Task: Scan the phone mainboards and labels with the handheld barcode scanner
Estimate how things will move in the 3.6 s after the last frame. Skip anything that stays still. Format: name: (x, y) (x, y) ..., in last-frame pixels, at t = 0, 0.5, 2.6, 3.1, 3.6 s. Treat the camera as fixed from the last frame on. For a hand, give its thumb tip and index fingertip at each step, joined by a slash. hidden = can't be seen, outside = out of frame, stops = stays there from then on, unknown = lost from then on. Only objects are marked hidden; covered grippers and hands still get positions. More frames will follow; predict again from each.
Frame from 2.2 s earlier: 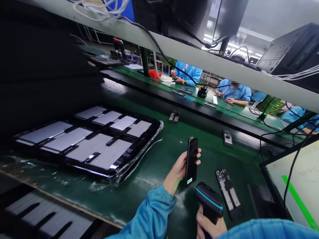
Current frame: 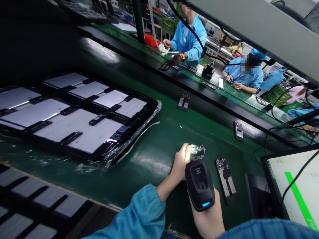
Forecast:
black handheld barcode scanner: (200, 185) (204, 182) hidden hidden (202, 162)
open phone chassis with mainboard: (193, 159) (192, 159) (196, 160) (186, 169) (187, 175)
left hand: (191, 146)/(192, 153) (191, 146)/(190, 154) (197, 150)/(190, 139) (195, 161)/(195, 143) (125, 102)/(125, 96)

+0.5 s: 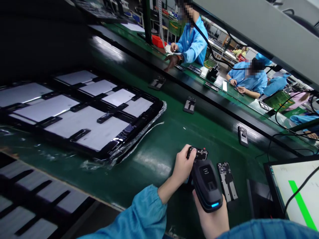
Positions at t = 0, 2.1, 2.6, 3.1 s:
black handheld barcode scanner: (207, 186) hidden hidden (205, 165)
open phone chassis with mainboard: (195, 161) (200, 163) (189, 171) (189, 177)
left hand: (194, 149)/(193, 156) (200, 152)/(194, 141) (198, 164)/(198, 145) (132, 102)/(133, 96)

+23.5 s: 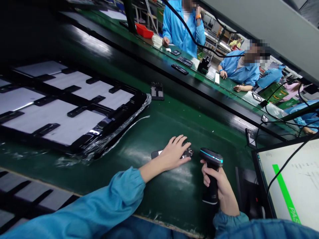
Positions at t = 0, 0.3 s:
black handheld barcode scanner: (211, 169) (207, 163)

